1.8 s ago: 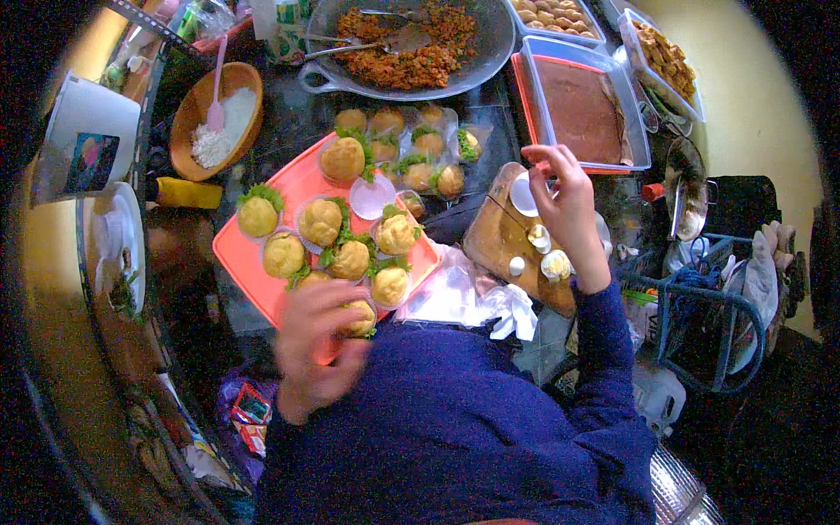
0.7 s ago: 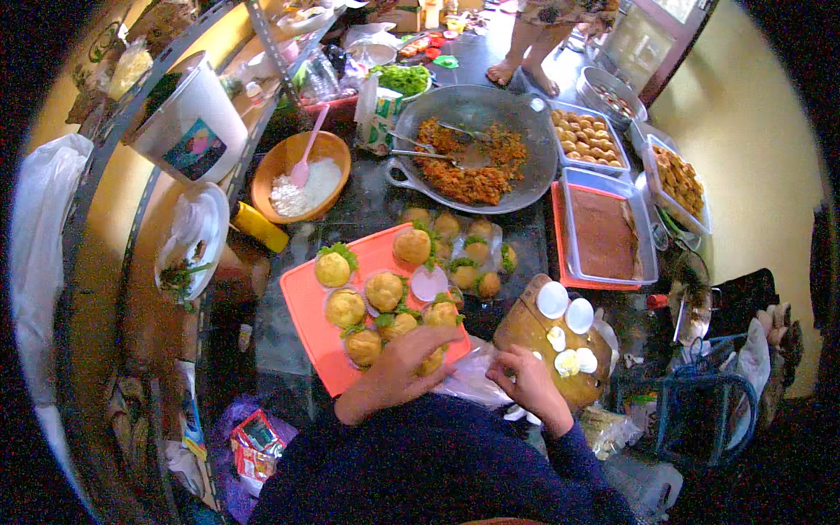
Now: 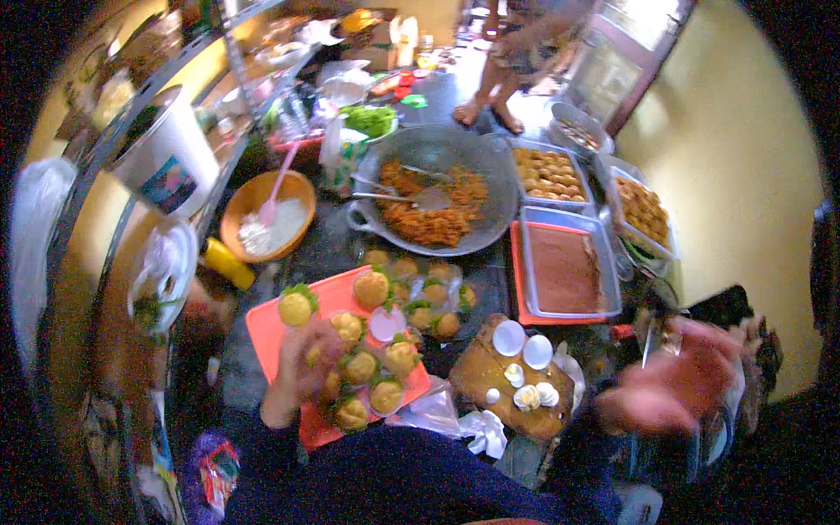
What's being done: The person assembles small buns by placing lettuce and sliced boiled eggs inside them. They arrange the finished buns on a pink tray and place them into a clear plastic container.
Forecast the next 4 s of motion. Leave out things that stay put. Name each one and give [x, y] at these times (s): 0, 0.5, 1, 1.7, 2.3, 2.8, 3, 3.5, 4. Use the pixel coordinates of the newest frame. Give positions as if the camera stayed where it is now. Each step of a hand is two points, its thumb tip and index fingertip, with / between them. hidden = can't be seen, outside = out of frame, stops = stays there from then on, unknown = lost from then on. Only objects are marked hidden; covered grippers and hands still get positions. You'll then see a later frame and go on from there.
small clear plastic bag: [339, 361] [359, 359] [395, 377] [372, 391] [359, 389] [358, 381] [348, 384] [331, 399] [329, 390]
left hand: [336, 342]/[341, 339] [344, 338]/[340, 340] [376, 372]/[374, 367] [355, 384]/[352, 383] [352, 378]/[350, 374] [346, 381]/[347, 372] [337, 386]/[336, 375] [327, 400]/[322, 395] [324, 392]/[321, 388]
right hand: [668, 385]/[701, 339] [651, 279]/[662, 266] [637, 286]/[646, 274] [391, 370]/[394, 361] [367, 376]/[370, 367] [358, 373]/[362, 364] [356, 358]/[358, 350] [303, 312]/[321, 281] [291, 316]/[310, 292]

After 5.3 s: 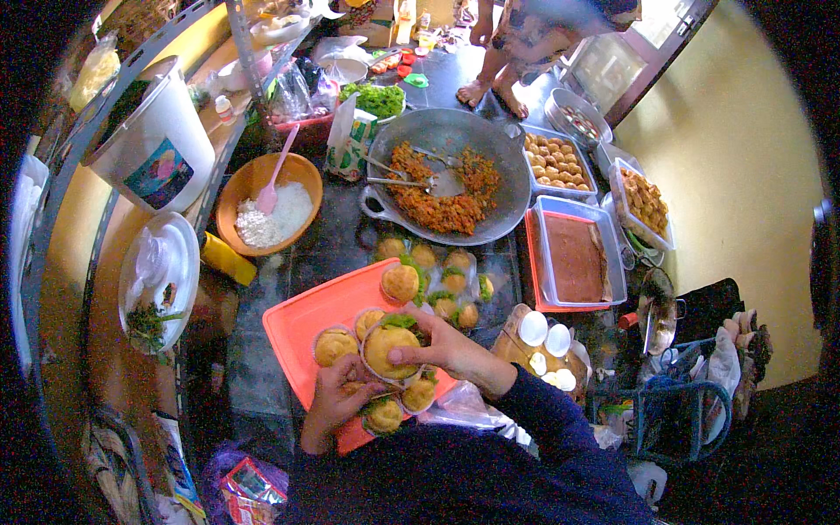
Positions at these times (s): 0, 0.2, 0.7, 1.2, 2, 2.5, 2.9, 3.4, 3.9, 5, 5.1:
small bun with lettuce in a paper liner: [391, 350] [398, 359] [404, 369] [402, 376] [407, 365] [408, 357] [411, 357] [414, 358] [411, 367] [392, 372] [393, 368]
small clear plastic bag: [371, 387] [373, 387] [377, 384] [376, 384] [375, 377] [373, 377] [372, 363] [386, 368] [385, 376] stops
left hand: [380, 384]/[368, 375] [379, 385]/[364, 373] [394, 389]/[374, 369] [391, 389]/[372, 367] [354, 382]/[369, 347] [361, 396]/[375, 345] [371, 383]/[370, 347] [372, 406]/[379, 340] [373, 407]/[382, 345] [369, 383]/[380, 358] [368, 377]/[378, 354]
right hand: [388, 359]/[380, 322] [393, 375]/[386, 333] [406, 394]/[390, 346] [401, 396]/[390, 347] [409, 370]/[406, 328] [410, 365]/[419, 329] [415, 358]/[430, 328] [425, 362]/[436, 349] [426, 372]/[435, 355] [411, 371]/[420, 361] [411, 367]/[419, 357]

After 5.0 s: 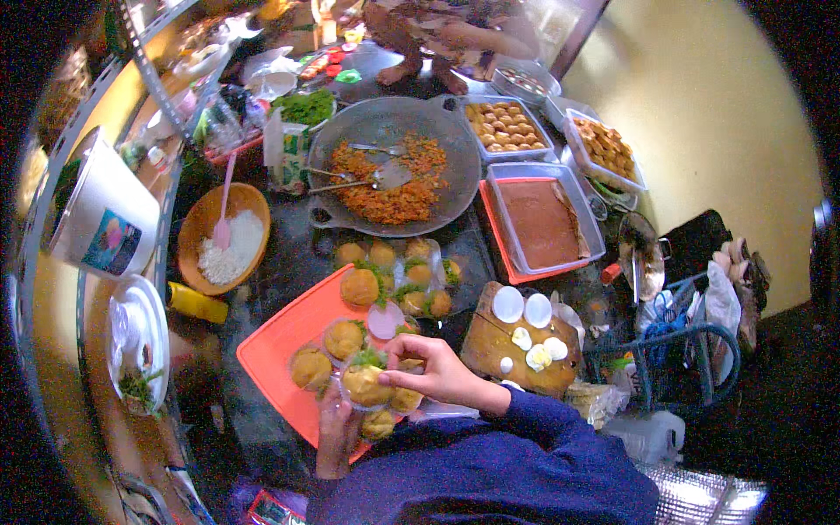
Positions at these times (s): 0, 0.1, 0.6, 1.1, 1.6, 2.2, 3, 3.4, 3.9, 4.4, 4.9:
small bun with lettuce in a paper liner: [366, 382] [366, 379] [369, 383] [369, 381] [369, 370] [363, 362] [374, 353] [378, 368] [393, 358] [453, 260] [469, 226]
small clear plastic bag: [357, 391] [358, 387] [366, 381] [368, 375] [370, 365] [365, 357] [378, 347] [385, 362] [397, 353] [454, 256] [468, 224]
left hand: [347, 397]/[356, 369] [346, 391]/[352, 366] [353, 399]/[359, 363] [357, 392]/[366, 355] [363, 382]/[364, 349] [365, 371]/[366, 340] [368, 358]/[373, 330] [378, 379]/[379, 346] [393, 379]/[394, 336] [383, 335]/[380, 301] [349, 370]/[352, 350]
right hand: [383, 379]/[392, 366] [382, 374]/[390, 362] [381, 371]/[391, 360] [384, 364]/[389, 355] [383, 370]/[401, 358] [384, 369]/[391, 351] [403, 354]/[413, 338] [398, 370]/[405, 330] [421, 347]/[425, 338] [479, 254]/[480, 248] [480, 227]/[481, 221]

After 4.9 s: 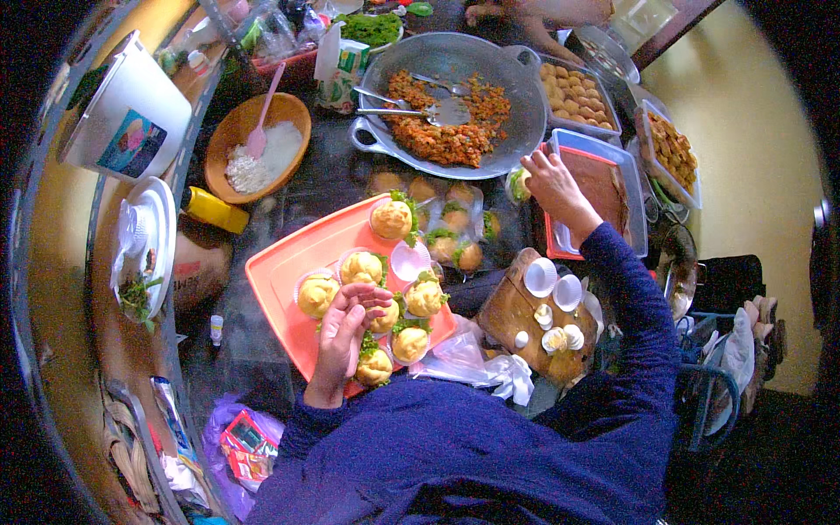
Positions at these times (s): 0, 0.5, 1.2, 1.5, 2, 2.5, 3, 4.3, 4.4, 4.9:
small bun with lettuce in a paper liner: [520, 185] [491, 197] [507, 194] stops
small bun with lettuce in a paper liner: [316, 294] [316, 294] [316, 294] [316, 294] [316, 294] [316, 294] [316, 294] [319, 280] [313, 297] [326, 315]
empty white paper liner: [409, 260] [409, 260] [408, 261] [406, 267] [381, 306] [279, 346] [279, 334] [286, 298] [288, 298] [295, 298]
small clear plastic bag: [520, 182] [493, 195] [507, 193] stops
left hand: [360, 307]/[368, 286] [315, 314]/[319, 295] [315, 317]/[319, 305] [325, 314]/[330, 303] [354, 315]/[365, 269] [273, 341]/[281, 312] [263, 328]/[270, 308] [283, 288]/[267, 258] [316, 301]/[292, 260] [337, 310]/[323, 274]
right hand: [532, 188]/[533, 183] [511, 202]/[509, 199] [421, 252]/[432, 243] [422, 253]/[432, 248] [414, 278]/[414, 269] [350, 271]/[344, 250] [379, 265]/[376, 244] [326, 287]/[318, 246] [329, 311]/[320, 263] [357, 322]/[347, 284]

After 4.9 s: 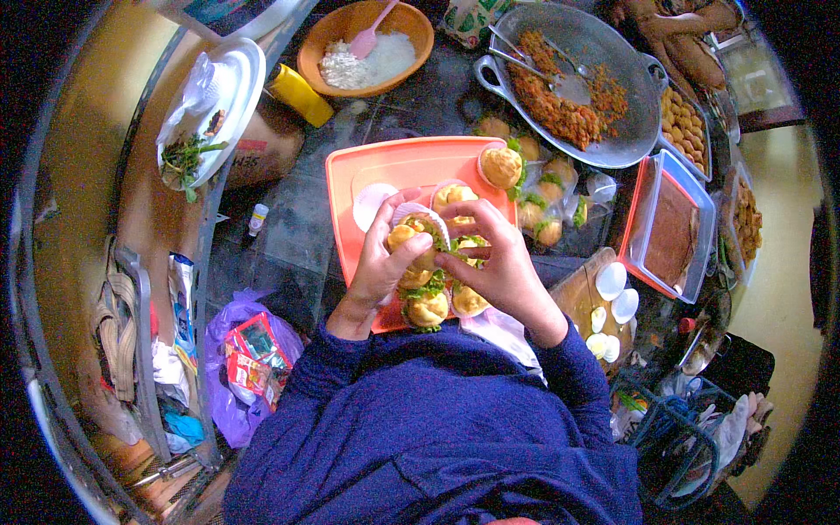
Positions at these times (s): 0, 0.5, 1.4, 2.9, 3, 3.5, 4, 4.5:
small bun with lettuce in a paper liner: [416, 239] [425, 253] [431, 266] [437, 271] [437, 271] [444, 268] [446, 262] [448, 261]
left hand: [426, 237]/[416, 194] [428, 242]/[425, 208] [436, 248]/[438, 214] [447, 251]/[449, 224] [443, 249]/[446, 224] [440, 245]/[447, 223] [435, 242]/[446, 220] [434, 239]/[443, 218]
right hand: [442, 257]/[447, 213] [461, 250]/[461, 235] [465, 257]/[468, 250] [461, 242]/[465, 235] [461, 242]/[465, 236] [477, 259]/[471, 233] [481, 254]/[484, 231] [488, 257]/[489, 240]

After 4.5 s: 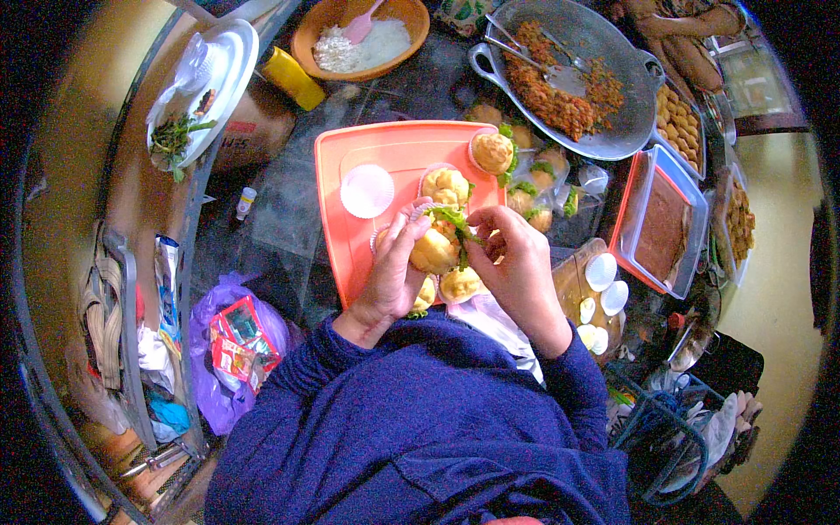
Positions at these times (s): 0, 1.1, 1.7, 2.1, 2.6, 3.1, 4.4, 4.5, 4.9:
small bun with lettuce in a paper liner: [436, 244] [445, 236] [454, 247] [526, 235] [621, 259] [623, 294] [588, 319] [575, 317] [564, 304]
left hand: [422, 222]/[432, 201] [442, 241]/[421, 188] [421, 241]/[414, 205] [288, 196]/[290, 188] [430, 260]/[424, 265] [482, 337]/[487, 329] [533, 277]/[523, 287] [537, 275]/[531, 284] [526, 276]/[514, 281]
right hand: [476, 242]/[479, 224] [454, 262]/[478, 209] [463, 255]/[466, 225] [541, 245]/[531, 213] [629, 275]/[626, 252] [633, 310]/[630, 287] [598, 343]/[596, 284] [588, 339]/[581, 282] [576, 323]/[569, 273]

